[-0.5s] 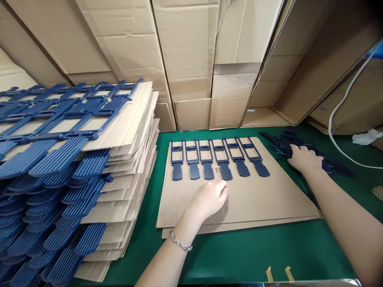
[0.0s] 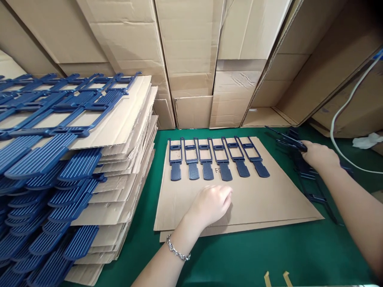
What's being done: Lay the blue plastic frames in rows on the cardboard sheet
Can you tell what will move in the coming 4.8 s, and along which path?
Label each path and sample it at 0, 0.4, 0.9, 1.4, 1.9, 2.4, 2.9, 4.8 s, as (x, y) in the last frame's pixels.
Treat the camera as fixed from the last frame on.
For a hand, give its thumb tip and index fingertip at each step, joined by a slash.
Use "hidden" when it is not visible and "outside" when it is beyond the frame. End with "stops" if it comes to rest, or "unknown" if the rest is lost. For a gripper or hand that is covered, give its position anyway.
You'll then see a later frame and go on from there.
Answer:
bunch of blue plastic frames: (294, 143) (304, 139) (320, 132) (292, 139) (230, 168) (218, 177) (225, 175) (349, 283)
left hand: (227, 195)/(229, 201) (227, 195)/(230, 201) (229, 197)/(234, 202) (237, 192)/(241, 186) (205, 184)/(222, 175) (213, 193)/(215, 162) (220, 191)/(221, 168) outside/(335, 275)

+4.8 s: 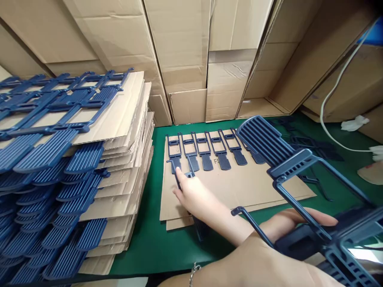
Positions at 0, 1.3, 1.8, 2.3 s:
bunch of blue plastic frames: (329, 227) (283, 200) (275, 205) (269, 203)
blue plastic frame: (189, 195) (178, 199) stops
left hand: outside/(322, 233) (283, 214)/(281, 185) (258, 218)/(271, 186) (254, 214)/(267, 189)
right hand: (177, 189)/(177, 168) (171, 204)/(170, 186) (245, 140)/(220, 152) (240, 147)/(229, 154)

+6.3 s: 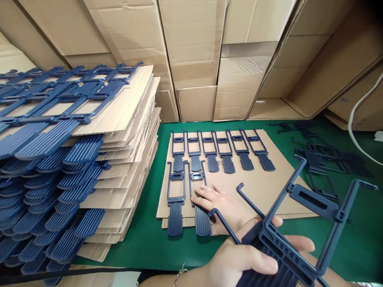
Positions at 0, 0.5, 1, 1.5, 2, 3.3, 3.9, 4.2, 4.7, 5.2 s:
bunch of blue plastic frames: (287, 239) (260, 216) (215, 186) (217, 185) hidden hidden hidden hidden hidden hidden
blue plastic frame: hidden (290, 262) (240, 210) (254, 209) (255, 191) (216, 201) (221, 195) stops
blue plastic frame: hidden hidden hidden hidden (188, 181) (181, 175) (208, 190) (227, 194) (247, 200) (251, 207)
left hand: (270, 265)/(283, 220) (242, 224)/(266, 205) (210, 194)/(207, 168) (227, 211)/(227, 199) (197, 194)/(205, 183) (189, 185)/(194, 177) (208, 198)/(214, 211) (230, 207)/(226, 213) (239, 238)/(241, 216) (235, 239)/(241, 217)
right hand: (205, 227)/(191, 200) (198, 218)/(191, 198) (223, 183)/(211, 198) (247, 207)/(230, 203) (254, 192)/(265, 173) (218, 207)/(226, 190) (220, 191)/(212, 195) (241, 192)/(227, 188) (259, 197)/(257, 188) (259, 205)/(255, 194)

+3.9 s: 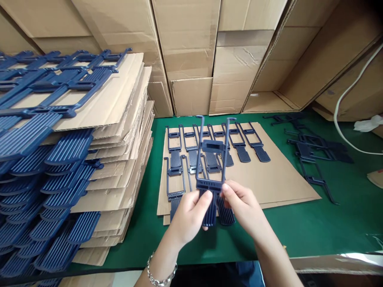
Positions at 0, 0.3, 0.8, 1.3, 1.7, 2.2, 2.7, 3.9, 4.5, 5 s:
blue plastic frame: (210, 183) (230, 186) (247, 190) (251, 197) (244, 194) stops
blue plastic frame: hidden hidden hidden hidden hidden hidden (314, 156) (356, 154) (311, 234) (295, 170)
blue plastic frame: hidden hidden hidden hidden hidden hidden (318, 144) (371, 138) (282, 208) (193, 214)
left hand: (211, 191)/(216, 204) (233, 198)/(228, 205) (241, 227)/(242, 207) (237, 229)/(242, 207) (236, 225)/(239, 203) (239, 216)/(238, 197) (240, 211)/(244, 202) (234, 203)/(240, 196) (233, 219)/(245, 186) (202, 221)/(205, 195)
right hand: (222, 184)/(213, 189) (243, 183)/(228, 181) (257, 188)/(254, 179) (258, 195)/(253, 184) (252, 190)/(248, 184) (280, 163)/(280, 160) (292, 146)/(311, 148) (345, 146)/(357, 137) (297, 200)/(261, 180) (303, 155)/(287, 142)

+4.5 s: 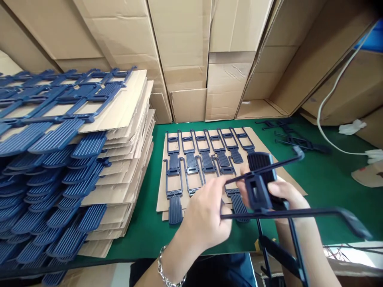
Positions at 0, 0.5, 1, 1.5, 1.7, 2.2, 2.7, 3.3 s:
blue plastic frame: (275, 209) (277, 167) (272, 177) (267, 187) (265, 190) (258, 190) (254, 189) (251, 186)
blue plastic frame: (257, 193) (187, 204) (196, 208) (188, 204) (191, 205) (194, 205) (194, 204) (214, 204)
left hand: (222, 207)/(231, 178) (195, 211)/(198, 189) (203, 224)/(217, 198) (194, 198)/(202, 186) (199, 200)/(207, 188) (200, 201)/(208, 188) (199, 198)/(208, 188) (209, 188)/(224, 193)
right hand: (264, 183)/(242, 171) (282, 153)/(269, 143) unknown

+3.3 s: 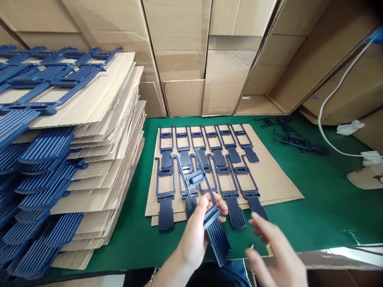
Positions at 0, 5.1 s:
cardboard sheet: (217, 168) (249, 185)
blue plastic frame: (208, 214) (318, 218)
left hand: (203, 195)/(220, 200) (178, 224)/(180, 205)
right hand: (247, 241)/(251, 215) (329, 204)/(327, 202)

